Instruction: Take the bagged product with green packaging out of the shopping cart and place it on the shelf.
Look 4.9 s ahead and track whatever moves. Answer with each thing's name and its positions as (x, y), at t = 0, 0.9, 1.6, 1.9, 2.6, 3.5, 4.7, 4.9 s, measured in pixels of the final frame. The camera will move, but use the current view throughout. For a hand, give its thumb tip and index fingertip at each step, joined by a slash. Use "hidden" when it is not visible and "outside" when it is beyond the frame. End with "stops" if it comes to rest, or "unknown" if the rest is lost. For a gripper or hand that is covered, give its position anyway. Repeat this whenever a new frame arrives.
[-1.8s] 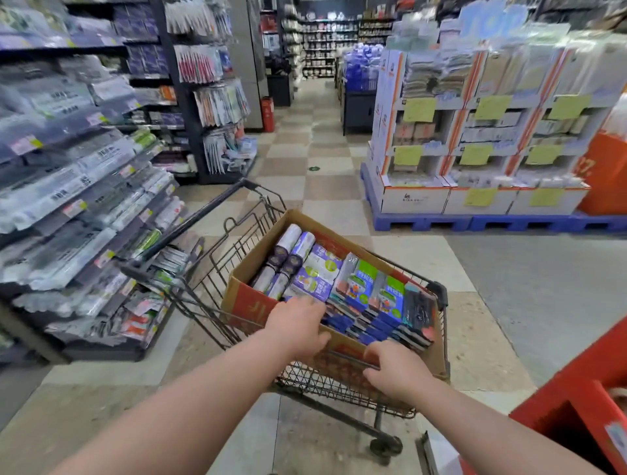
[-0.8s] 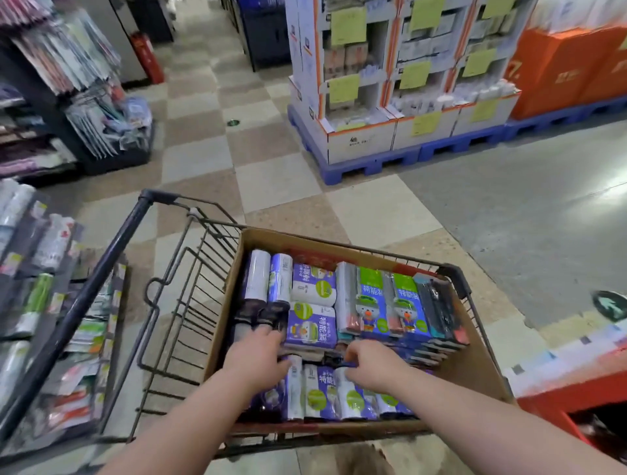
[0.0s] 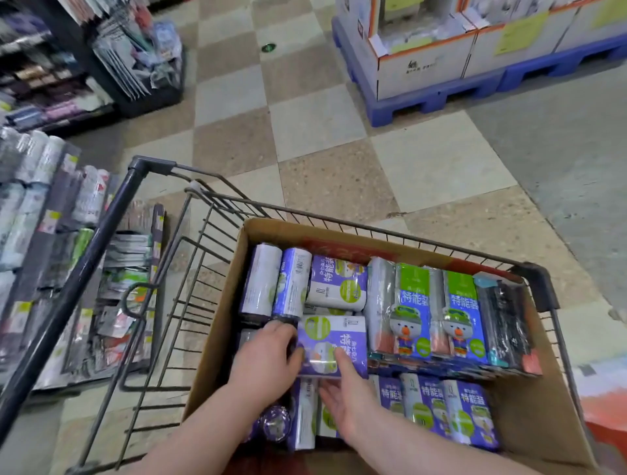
purple bag-roll pack with green circle: (332, 345) (451, 338) (441, 366) (472, 415) hidden hidden hidden hidden
purple bag-roll pack with green circle: (337, 282) (344, 291) (351, 314) (368, 337) outside hidden hidden hidden
left hand: (303, 341)/(296, 330) (343, 281)/(339, 254) (337, 323)/(350, 280) (371, 351)/(356, 323) outside unknown
right hand: (328, 351)/(324, 362) (457, 328)/(461, 334) (448, 357)/(456, 361) (484, 400)/(500, 393) unknown

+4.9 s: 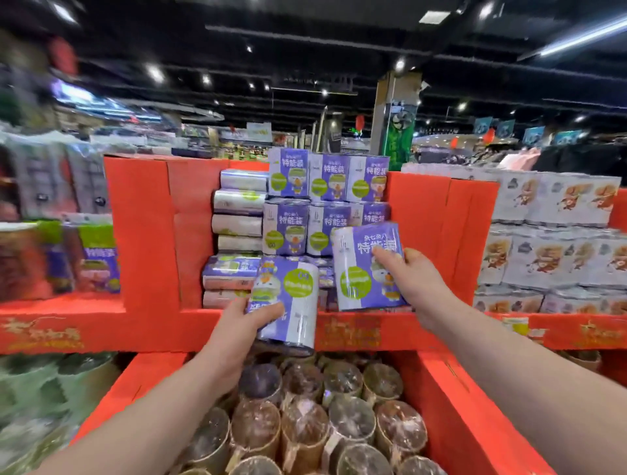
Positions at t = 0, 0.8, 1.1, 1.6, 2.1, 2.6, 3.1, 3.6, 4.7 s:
purple bag-roll pack with green circle: (368, 266) (371, 228) (369, 229) (371, 218) (371, 218) (371, 218) (371, 218) (371, 218) hidden
purple bag-roll pack with green circle: (284, 302) (277, 237) (277, 237) (285, 232) (303, 220) (283, 234) (287, 232) (289, 229) hidden
left hand: (283, 311)/(282, 300) (275, 242)/(273, 239) (276, 240)/(274, 238) (283, 232)/(282, 233) (294, 273)/(279, 256) (293, 294)/(278, 263) stops
right hand: (371, 251)/(371, 261) (375, 224)/(381, 203) (371, 237)/(372, 204) (323, 237)/(300, 193) (305, 215)/(315, 211) (283, 247)/(296, 236) (291, 246)/(302, 236) (309, 253)/(307, 236) outside

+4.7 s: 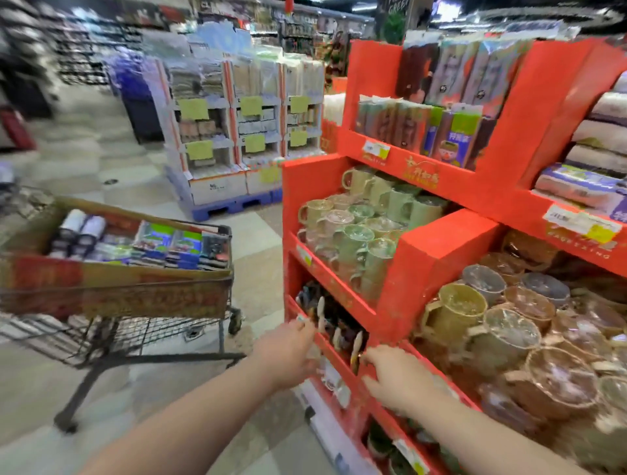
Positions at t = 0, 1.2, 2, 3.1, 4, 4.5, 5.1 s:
purple bag-roll pack with green circle: (90, 233) (90, 233) (90, 233) (95, 230) (128, 231) (138, 227) (145, 225)
purple bag-roll pack with green circle: (71, 226) (71, 226) (71, 226) (73, 223) (104, 252) (109, 253) (113, 241)
left hand: (318, 356)/(313, 331) (122, 289)/(115, 279) (90, 240)/(93, 229) (85, 224)/(65, 222) (102, 244)/(85, 246) (116, 247)/(95, 247) (114, 236)/(107, 236)
right hand: (362, 369)/(361, 360) (153, 277)/(154, 274) (130, 240)/(135, 239) (80, 231)/(95, 237) (120, 227)/(145, 234) (128, 224)/(153, 234) (138, 224)/(156, 229)

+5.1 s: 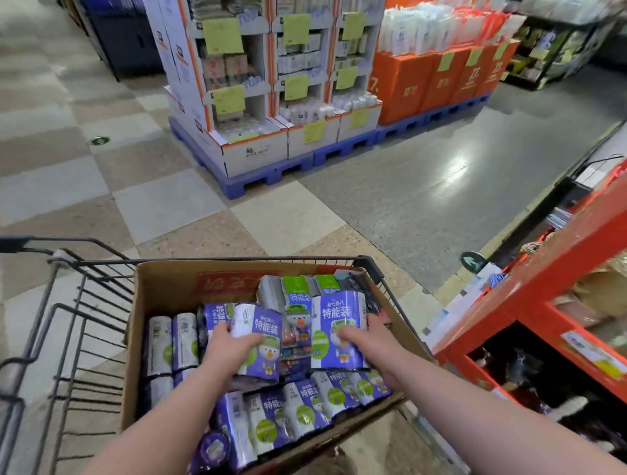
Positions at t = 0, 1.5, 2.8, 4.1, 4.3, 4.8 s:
purple bag-roll pack with green circle: (257, 341) outside hidden hidden hidden hidden
left hand: (261, 336)/(240, 329) outside unknown

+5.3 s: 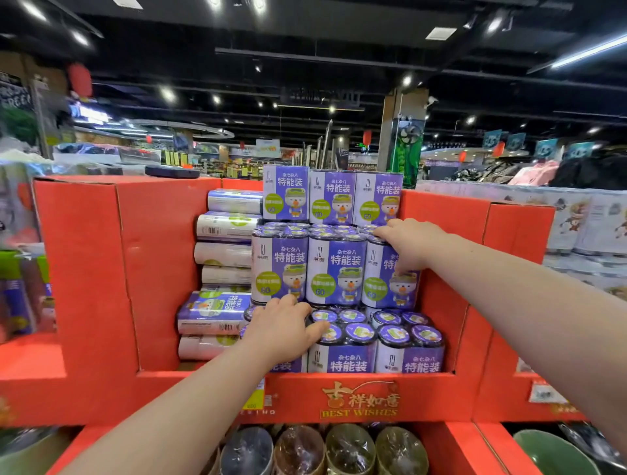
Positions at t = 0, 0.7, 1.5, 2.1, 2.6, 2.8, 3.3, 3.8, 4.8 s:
left hand: (324, 319)/(307, 308) (319, 315)/(307, 310) outside unknown
right hand: (394, 273)/(378, 234) (376, 290)/(365, 271) outside unknown

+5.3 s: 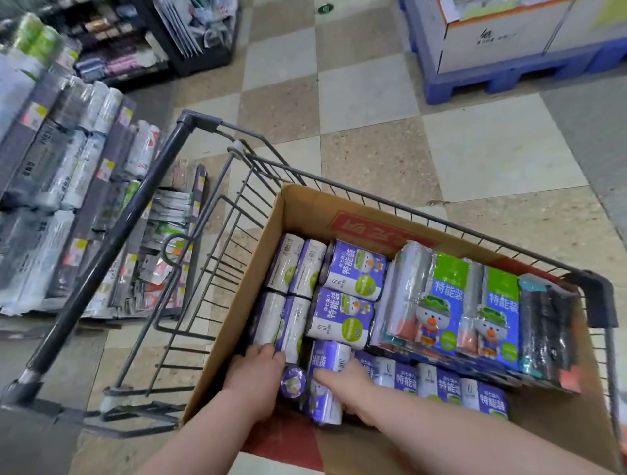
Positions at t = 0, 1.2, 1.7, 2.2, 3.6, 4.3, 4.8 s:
purple bag-roll pack with green circle: (328, 382) outside hidden hidden hidden hidden hidden
purple bag-roll pack with green circle: (288, 382) (378, 423) outside hidden hidden hidden hidden
left hand: (266, 380)/(280, 352) (402, 380)/(389, 357) unknown
right hand: (313, 374)/(323, 373) outside/(516, 423) unknown

